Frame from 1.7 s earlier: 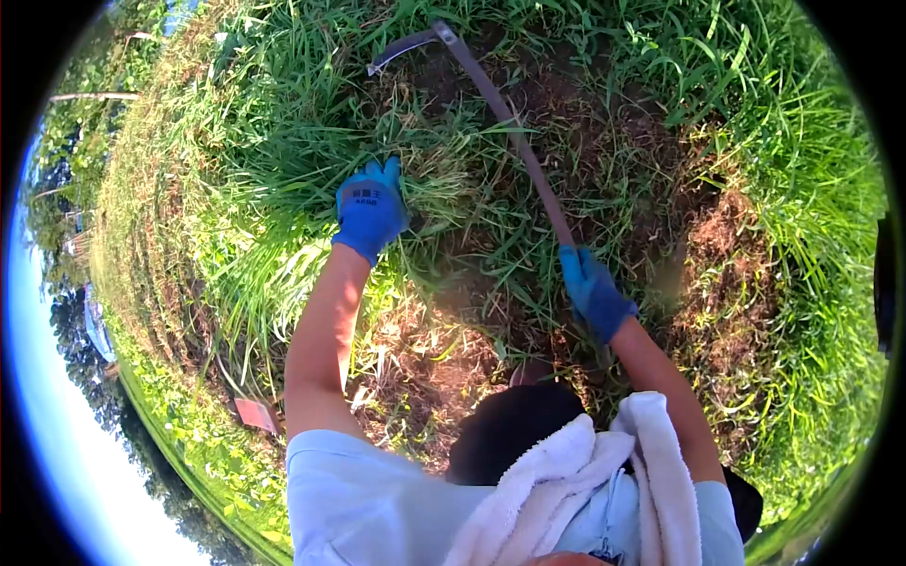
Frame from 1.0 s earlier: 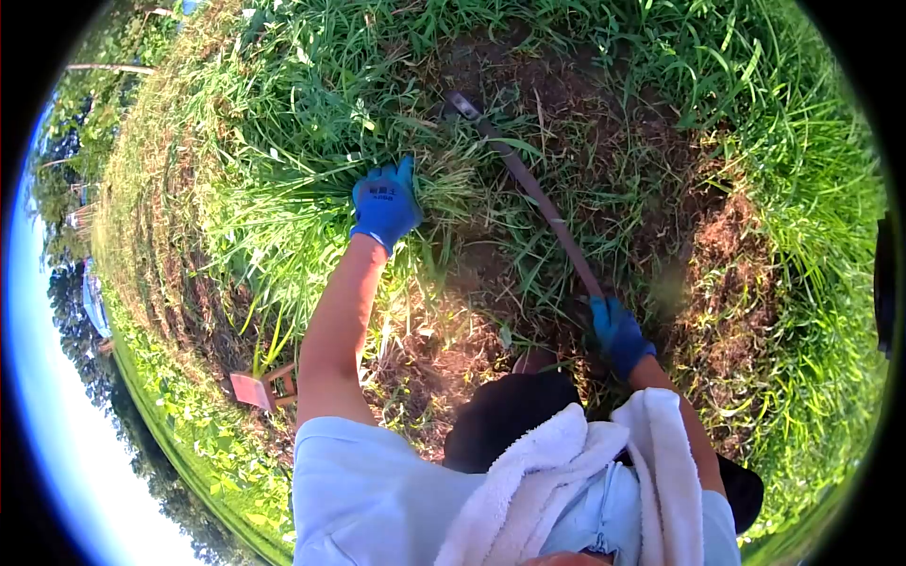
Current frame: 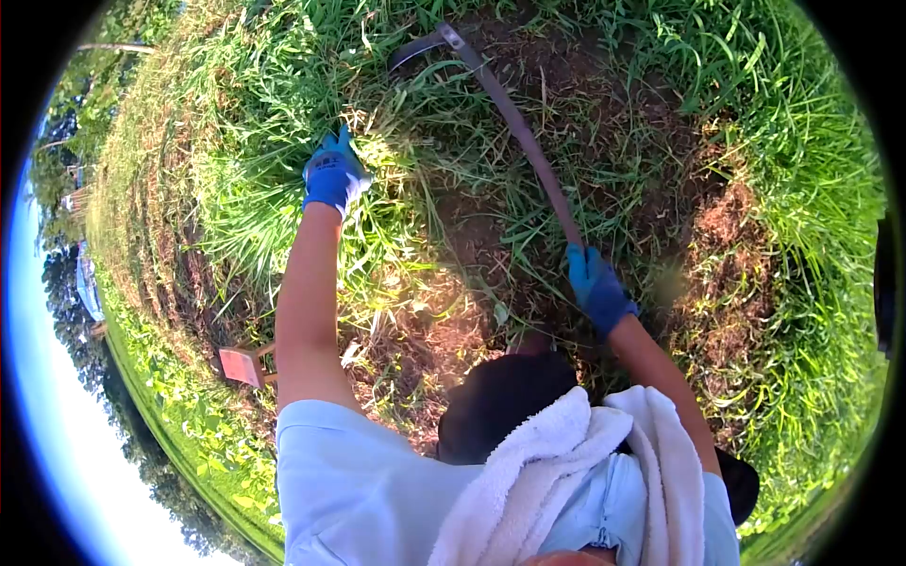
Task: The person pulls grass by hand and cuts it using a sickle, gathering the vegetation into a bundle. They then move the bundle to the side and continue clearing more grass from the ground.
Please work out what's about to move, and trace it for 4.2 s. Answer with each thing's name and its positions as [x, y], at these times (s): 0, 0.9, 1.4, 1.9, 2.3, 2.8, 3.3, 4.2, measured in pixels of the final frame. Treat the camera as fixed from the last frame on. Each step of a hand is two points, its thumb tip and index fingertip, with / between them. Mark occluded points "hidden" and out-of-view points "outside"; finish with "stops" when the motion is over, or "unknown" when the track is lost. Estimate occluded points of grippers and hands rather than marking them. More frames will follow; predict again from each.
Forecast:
long wooden-handled sickle: [515, 122] [631, 140] [668, 114] [563, 163] [536, 150] [630, 165] [745, 258] [722, 380]
bundle of long green grass: [326, 173] [403, 228] [249, 161] [249, 161] [249, 161] [249, 161] [249, 161] hidden
small handful of grass blades: hidden hidden hidden [391, 115] [375, 187] [445, 211] [338, 46] hidden
left hand: [366, 171]/[344, 127] [410, 255]/[385, 196] [404, 122]/[382, 89] [399, 126]/[392, 130] [393, 195]/[378, 189] [439, 210]/[440, 205] [389, 107]/[329, 85] [714, 359]/[714, 341]
right hand: [571, 257]/[581, 262] [688, 293]/[685, 299] [719, 281]/[714, 295] [638, 291]/[641, 298] [623, 269]/[629, 277] [726, 303]/[726, 313] [732, 415]/[729, 421] [680, 449]/[669, 452]

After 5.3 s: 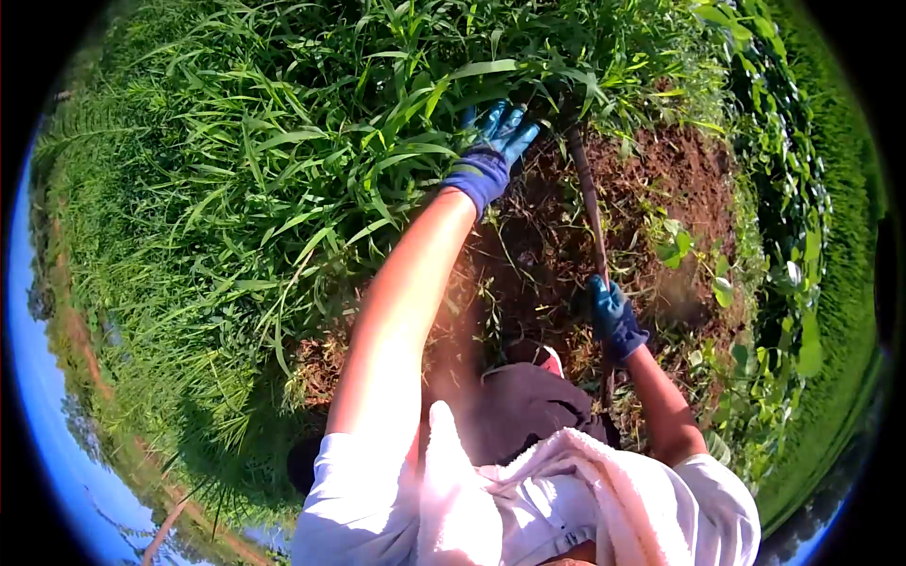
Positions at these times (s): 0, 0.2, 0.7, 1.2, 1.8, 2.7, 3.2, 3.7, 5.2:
long wooden-handled sickle: [585, 184] [584, 190] [586, 231] [580, 187] [587, 170] [530, 165] [558, 278] [488, 199] [480, 185]
bundle of leafy grass and weeds: hidden [451, 78] [414, 115] [444, 60] [424, 188] [346, 114] [368, 211] [350, 174] [398, 268]
left hand: [503, 155]/[534, 125] [470, 117]/[482, 82] [459, 111]/[456, 95] [473, 95]/[479, 51] [473, 216]/[474, 210] [390, 158]/[386, 118] [388, 196]/[381, 203] [376, 183]/[379, 161] [408, 293]/[413, 279]
right hand: [594, 280]/[592, 293] [592, 288]/[594, 298] [608, 356]/[607, 357] [587, 258]/[588, 265] [593, 270]/[593, 277] [567, 276]/[576, 281] [605, 386]/[610, 383] [539, 302]/[552, 303] [532, 302]/[536, 304]

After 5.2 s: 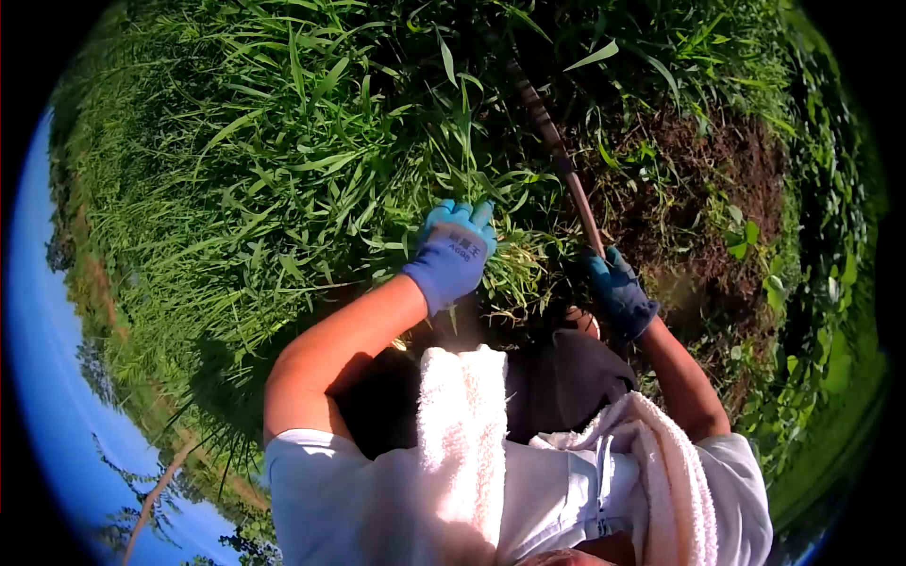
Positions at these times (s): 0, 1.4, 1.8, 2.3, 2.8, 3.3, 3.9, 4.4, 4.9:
long wooden-handled sickle: [549, 134] [531, 197] [502, 191] [579, 268] [458, 186] [472, 200] [452, 194] [399, 152] [401, 205]
bundle of leafy grass and weeds: [453, 212] [375, 184] [402, 206] [429, 267] [346, 175] [359, 197] [347, 227] [314, 262] [312, 220]
left hand: [462, 240]/[468, 226] [362, 173]/[361, 173] [407, 227]/[405, 198] [421, 277]/[421, 270] [338, 160]/[332, 160] [338, 196]/[338, 187] [333, 237]/[323, 219] [303, 277]/[301, 258] [302, 231]/[300, 218]
right hand: [592, 266]/[593, 269] [595, 322]/[598, 306] [578, 287]/[577, 286] [633, 364]/[639, 358] [519, 246]/[532, 248] [524, 258]/[536, 258] [524, 266]/[533, 264] [478, 239]/[493, 241] [472, 258]/[484, 256]

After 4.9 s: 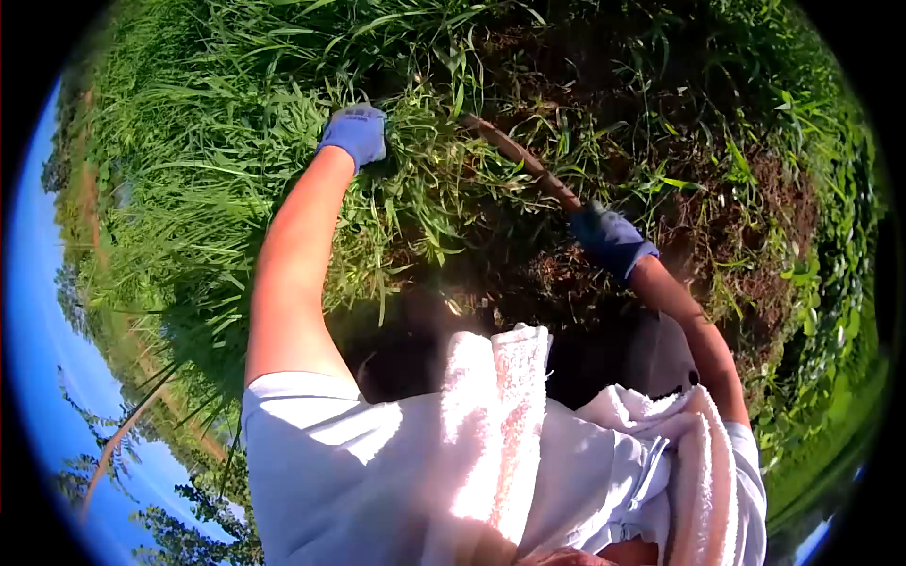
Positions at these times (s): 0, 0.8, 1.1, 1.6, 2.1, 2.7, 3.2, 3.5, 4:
long wooden-handled sickle: [512, 150] [615, 227] [478, 136] [459, 121] [431, 90] [463, 152] [524, 189] [510, 185] [434, 115]
bundle of leafy grass and weeds: [389, 141] [407, 259] [395, 261] [386, 268] [383, 271] [384, 242] [336, 190] [335, 188] [335, 153]
left hand: [374, 151]/[372, 136] [395, 285]/[387, 272] [381, 289]/[375, 277] [380, 307]/[375, 299] [372, 303]/[368, 296] [365, 272]/[363, 257] [327, 215]/[324, 206] [327, 218]/[324, 210] [321, 186]/[313, 171]
right hand: [584, 226]/[590, 227] [633, 306]/[638, 308] [579, 237]/[587, 240] [573, 233]/[581, 234] [545, 202]/[553, 205] [565, 221]/[572, 218] [576, 264]/[591, 256] [536, 218]/[551, 210] [462, 140]/[473, 133]

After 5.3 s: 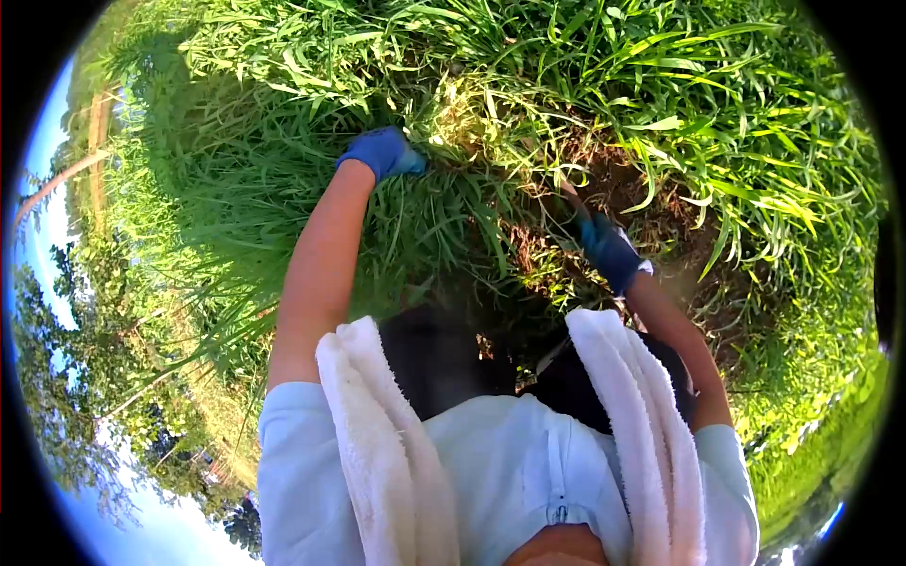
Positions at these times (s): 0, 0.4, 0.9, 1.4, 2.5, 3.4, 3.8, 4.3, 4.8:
long wooden-handled sickle: [559, 181] [577, 146] [539, 191] [542, 108] [525, 108] [548, 215] [586, 123] [534, 149] [546, 220]
bundle of leafy grass and weeds: [442, 149] [455, 222] [418, 176] [444, 213] [450, 237] [449, 284] [245, 366] hidden hidden
bunch of tall thin grass: hidden hidden hidden [294, 264] [294, 264] [294, 264] [294, 264] [294, 264] [340, 262]
left hand: [419, 165]/[396, 159] [438, 241]/[433, 215] [405, 194]/[385, 182] [427, 234]/[418, 218] [423, 262]/[417, 251] [427, 307]/[418, 294] [279, 397]/[266, 381] [469, 296]/[476, 276] [417, 242]/[415, 239]
right hand: [588, 235]/[593, 232] [634, 274]/[633, 268] [569, 219]/[574, 218] [607, 244]/[602, 223] [607, 234]/[603, 224] [643, 291]/[646, 290] [637, 270]/[638, 275] [602, 278]/[608, 278] [605, 296]/[614, 292]

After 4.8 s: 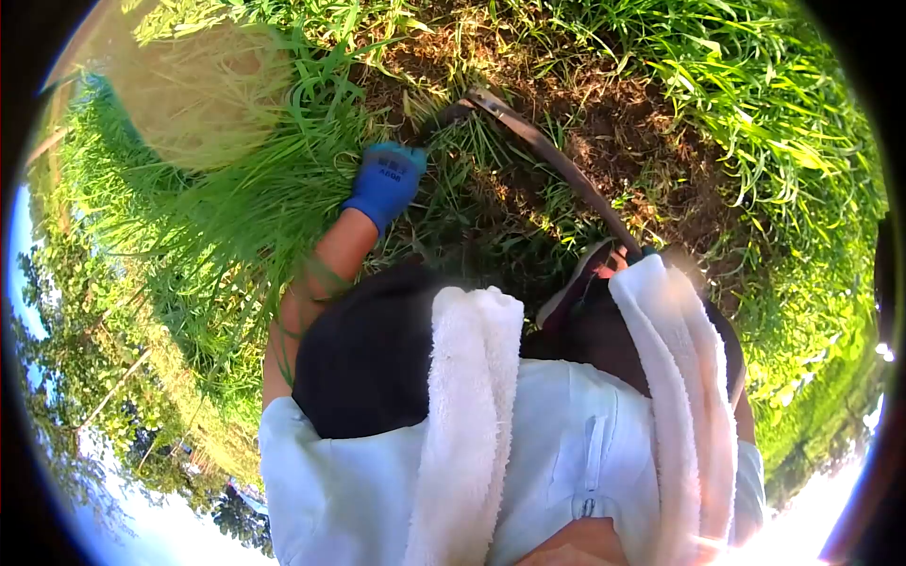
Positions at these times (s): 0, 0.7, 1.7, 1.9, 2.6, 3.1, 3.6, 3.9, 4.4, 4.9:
long wooden-handled sickle: [549, 153] [482, 99] [565, 143] [593, 120] [532, 151] [610, 169] [449, 116] [523, 114] [416, 145] [617, 121]
bunch of tall thin grass: [319, 191] [277, 178] [313, 203] [306, 211] [319, 206] [306, 221] [270, 189] [292, 201] [282, 227] [343, 251]
left hand: [406, 172]/[404, 170] [357, 129]/[353, 126] [399, 190]/[391, 175] [409, 187]/[397, 165] [394, 200]/[394, 195] [386, 228]/[384, 215] [333, 160]/[319, 145] [356, 187]/[350, 171] [325, 216]/[314, 194] [374, 264]/[361, 257]
right hand: [616, 234]/[623, 231] [576, 183]/[585, 174] [649, 250]/[656, 246] [658, 256]/[667, 252] [624, 246]/[634, 239] [684, 267]/[691, 265] [559, 176]/[568, 170] [625, 197]/[634, 191] [536, 183]/[544, 170] [718, 212]/[721, 208]

